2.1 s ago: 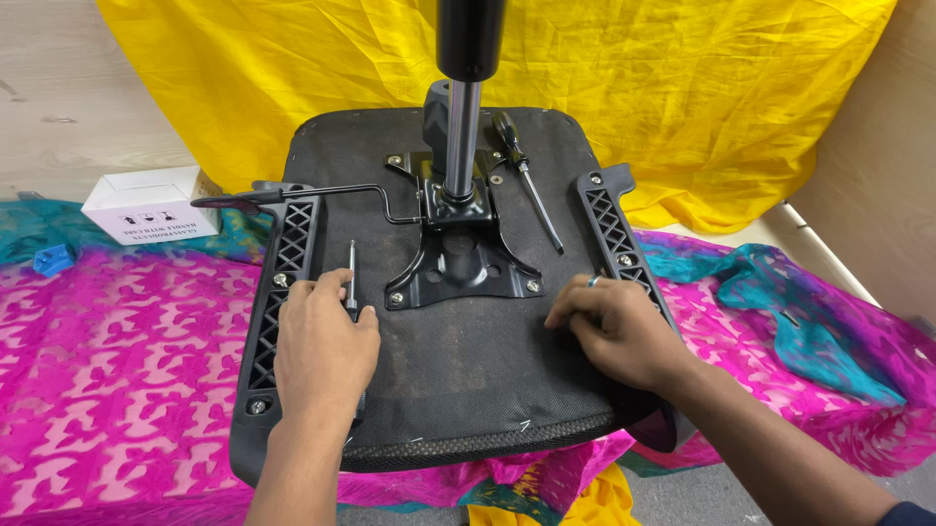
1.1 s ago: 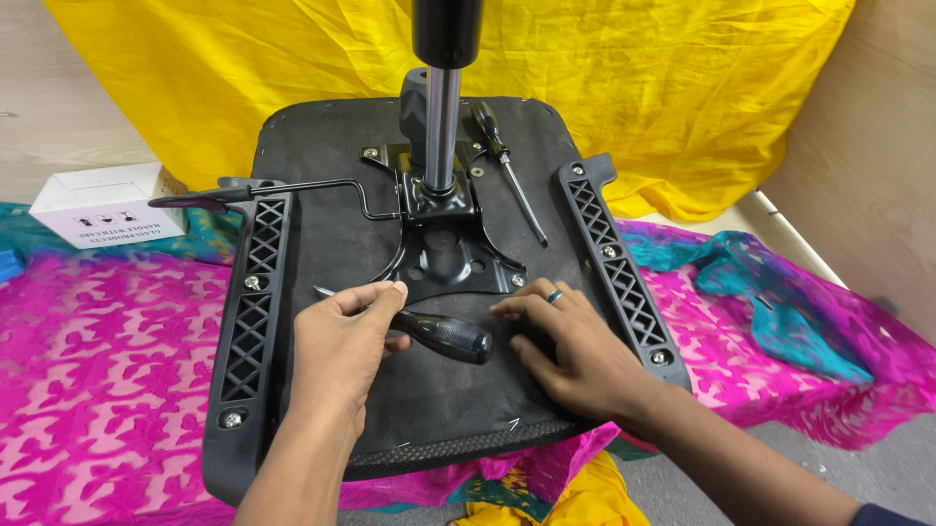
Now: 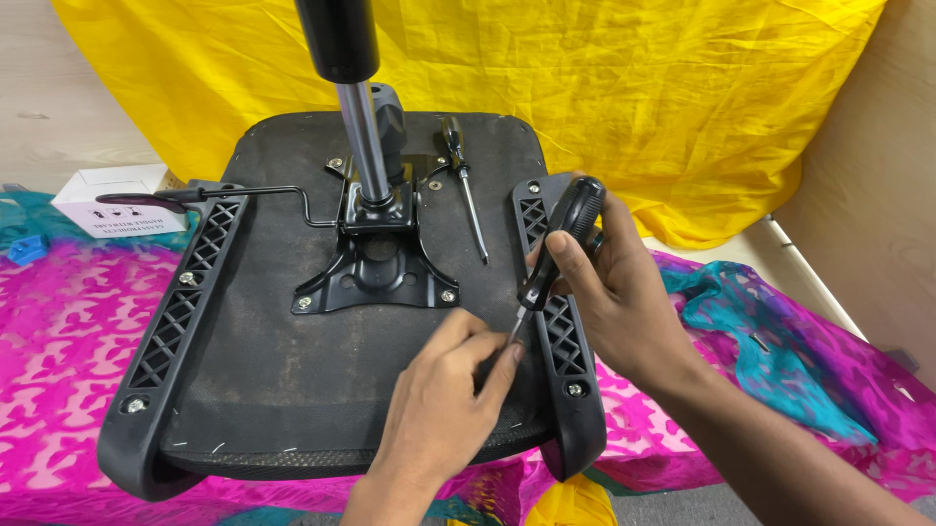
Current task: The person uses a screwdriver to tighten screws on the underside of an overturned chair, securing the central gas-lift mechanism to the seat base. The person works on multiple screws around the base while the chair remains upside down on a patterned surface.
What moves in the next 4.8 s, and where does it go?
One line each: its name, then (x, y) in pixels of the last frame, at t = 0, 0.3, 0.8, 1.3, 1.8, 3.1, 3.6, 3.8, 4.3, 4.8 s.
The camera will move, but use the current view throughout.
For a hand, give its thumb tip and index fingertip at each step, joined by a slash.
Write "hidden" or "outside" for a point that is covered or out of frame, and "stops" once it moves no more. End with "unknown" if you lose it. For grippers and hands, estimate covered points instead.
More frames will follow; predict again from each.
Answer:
black-handled screwdriver: (550, 263) (548, 253) (519, 225) (483, 211) (479, 199) (445, 198) (421, 193) (439, 202) (450, 200) (434, 205)
left hand: (515, 347)/(510, 338) (522, 361)/(516, 342) (475, 315)/(469, 301) (459, 293)/(447, 288) (455, 299)/(442, 286) (447, 294)/(436, 295) (450, 294)/(434, 296) (452, 296)/(437, 301) stops
right hand: (553, 240)/(563, 194) (549, 230)/(582, 140) (522, 205)/(554, 123) (477, 199)/(498, 110) (471, 179)/(498, 95) (426, 185)/(444, 99) (403, 199)/(415, 114) (436, 167)/(435, 112) (466, 153)/(453, 110) (437, 162)/(426, 124)

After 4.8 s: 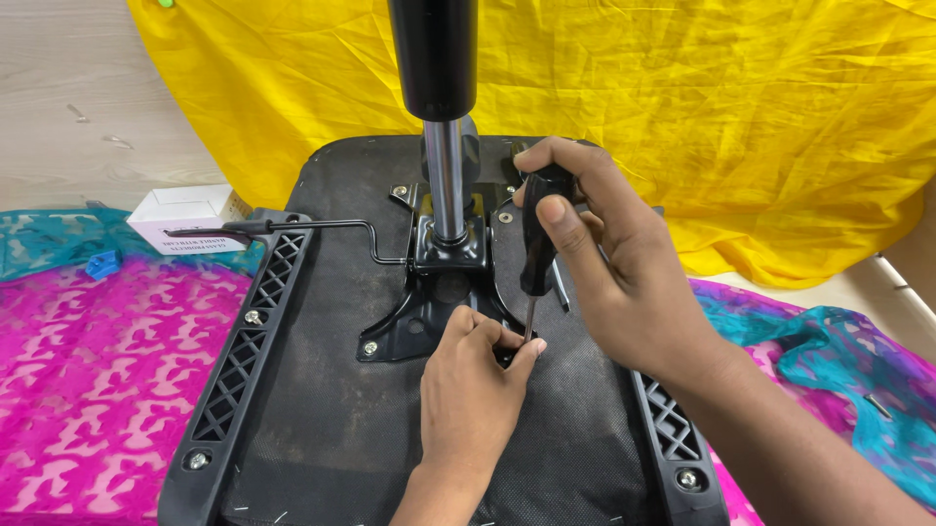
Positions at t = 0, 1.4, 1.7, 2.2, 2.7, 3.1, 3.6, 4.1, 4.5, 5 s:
right hand: (545, 210)/(530, 164) (557, 203)/(537, 161) (544, 188)/(539, 163) (565, 175)/(532, 161) (526, 189)/(518, 155) (504, 201)/(501, 163) (532, 186)/(512, 155) (533, 211)/(517, 180) (548, 208)/(520, 178) (560, 199)/(528, 182)

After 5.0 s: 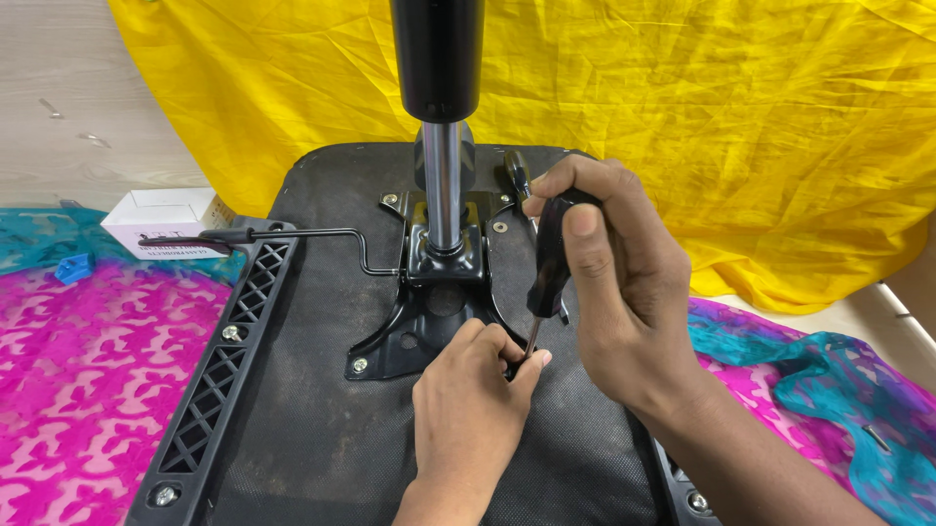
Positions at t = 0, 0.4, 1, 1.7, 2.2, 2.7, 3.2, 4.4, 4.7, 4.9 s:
black-handled screwdriver: (550, 282) (544, 281) (543, 295) (555, 294) (566, 288) (569, 296) stops
right hand: (576, 213)/(541, 193) (560, 214)/(531, 183) (538, 232)/(534, 190) (584, 232)/(549, 206) (593, 217)/(569, 199) (584, 219)/(572, 192) (566, 238)/(556, 197) (589, 240)/(589, 203) (581, 242)/(588, 192) (592, 253)/(591, 209)

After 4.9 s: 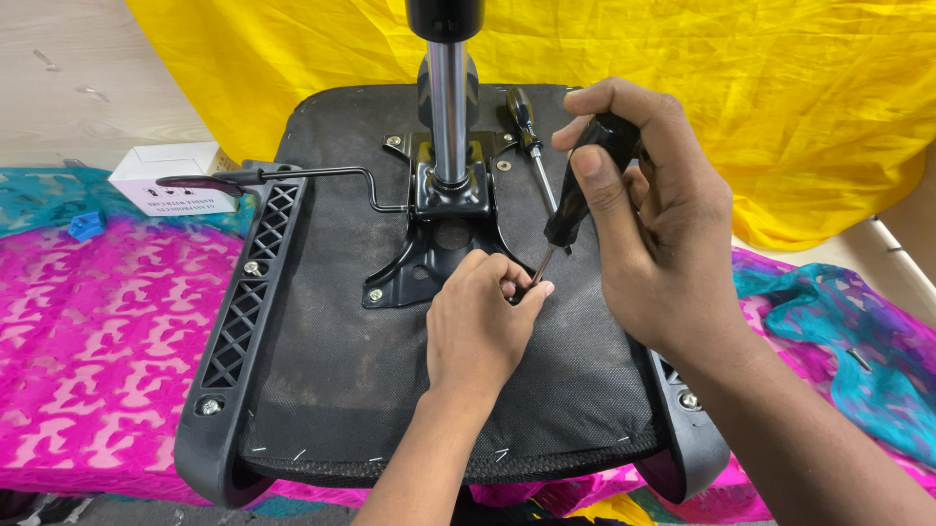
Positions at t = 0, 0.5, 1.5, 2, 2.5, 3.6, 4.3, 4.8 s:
black-handled screwdriver: (567, 213) (581, 208) (559, 221) (550, 231) (565, 231) (579, 224) (598, 218) (588, 226)
right hand: (589, 166)/(589, 123) (611, 137)/(605, 106) (586, 145)/(548, 139) (568, 171)/(531, 154) (588, 177)/(556, 157) (590, 161)/(596, 121) (646, 153)/(621, 118) (613, 172)/(586, 130)

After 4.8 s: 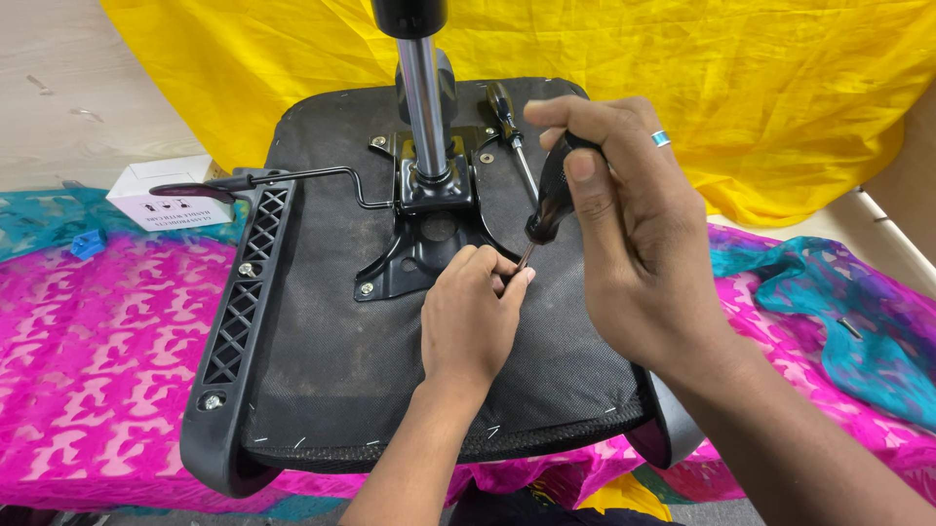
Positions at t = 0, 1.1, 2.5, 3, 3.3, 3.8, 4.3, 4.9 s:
black-handled screwdriver: (550, 209) (547, 211) (547, 217) (555, 212) (563, 205) (568, 201) (560, 209) (536, 216)
right hand: (568, 156)/(541, 118) (553, 164)/(544, 118) (555, 177)/(551, 137) (566, 145)/(560, 112) (612, 137)/(584, 108) (600, 143)/(592, 103) (567, 156)/(562, 109) (540, 185)/(525, 131)

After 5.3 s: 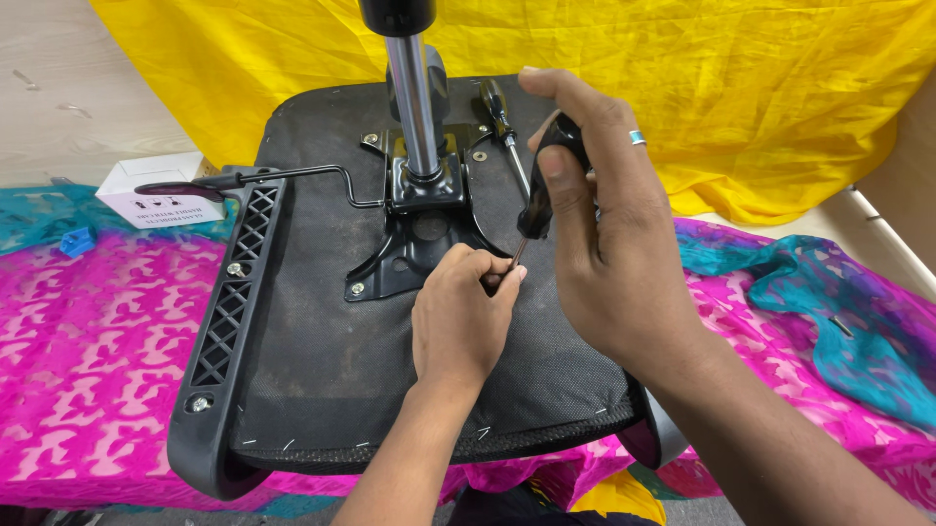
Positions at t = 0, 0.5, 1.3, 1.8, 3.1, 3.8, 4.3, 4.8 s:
black-handled screwdriver: (538, 207) (542, 203) (554, 197) (551, 203) (565, 203) (560, 205) (556, 209) (553, 203)
left hand: (518, 272)/(507, 277) (519, 272)/(509, 262) (524, 271)/(513, 273) (524, 270)/(510, 281) (524, 273)/(507, 292) (521, 272)/(505, 287) (523, 272)/(507, 256) (524, 271)/(515, 273)
right hand: (544, 157)/(538, 85) (563, 150)/(541, 99) (576, 142)/(562, 89) (566, 161)/(560, 101) (607, 133)/(579, 101) (583, 143)/(570, 104) (570, 136)/(556, 90) (585, 135)/(561, 82)

